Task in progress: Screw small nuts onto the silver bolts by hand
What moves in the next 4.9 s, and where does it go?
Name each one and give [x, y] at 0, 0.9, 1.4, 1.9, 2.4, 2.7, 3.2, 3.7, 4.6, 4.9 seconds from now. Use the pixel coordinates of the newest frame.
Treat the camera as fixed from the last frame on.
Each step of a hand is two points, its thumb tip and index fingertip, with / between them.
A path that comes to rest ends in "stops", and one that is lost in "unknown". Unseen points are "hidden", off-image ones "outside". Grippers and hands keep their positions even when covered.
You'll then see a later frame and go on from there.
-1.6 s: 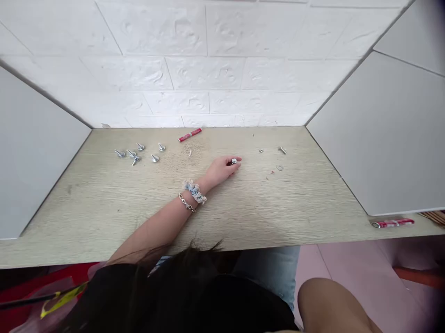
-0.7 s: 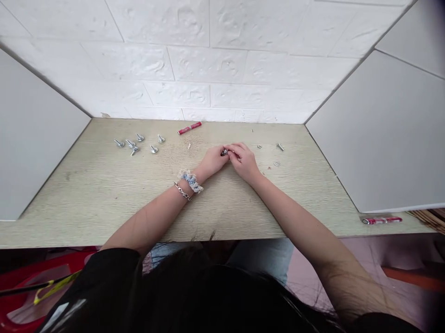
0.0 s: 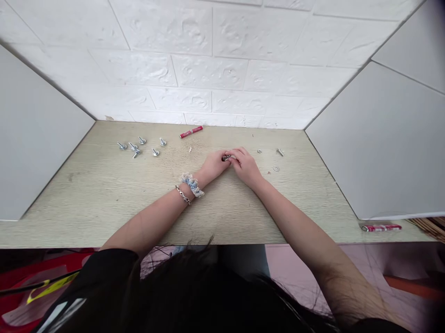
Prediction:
left hand: [229, 160]/[233, 160] [232, 159]/[234, 157] [231, 160]/[235, 156] [232, 152]/[233, 153] stops
right hand: [231, 158]/[223, 156] [231, 158]/[228, 153] [232, 158]/[228, 155] [233, 155]/[233, 153] [231, 157]/[230, 154] [230, 159]/[227, 155] [231, 156]/[226, 155] [231, 155]/[231, 152] [230, 157]/[229, 156] [231, 159]/[231, 155]

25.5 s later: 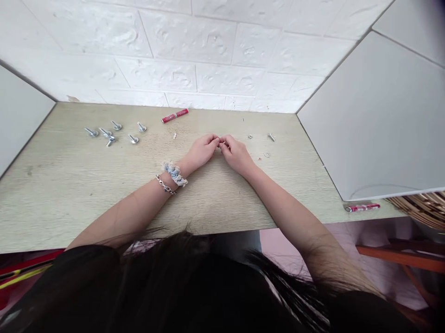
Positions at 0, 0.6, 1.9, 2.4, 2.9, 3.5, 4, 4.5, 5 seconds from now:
right hand: [219, 145]/[217, 145] [219, 144]/[216, 145] [218, 143]/[219, 150] [218, 144]/[218, 147] [216, 147]/[217, 147] [216, 145]/[221, 154] stops

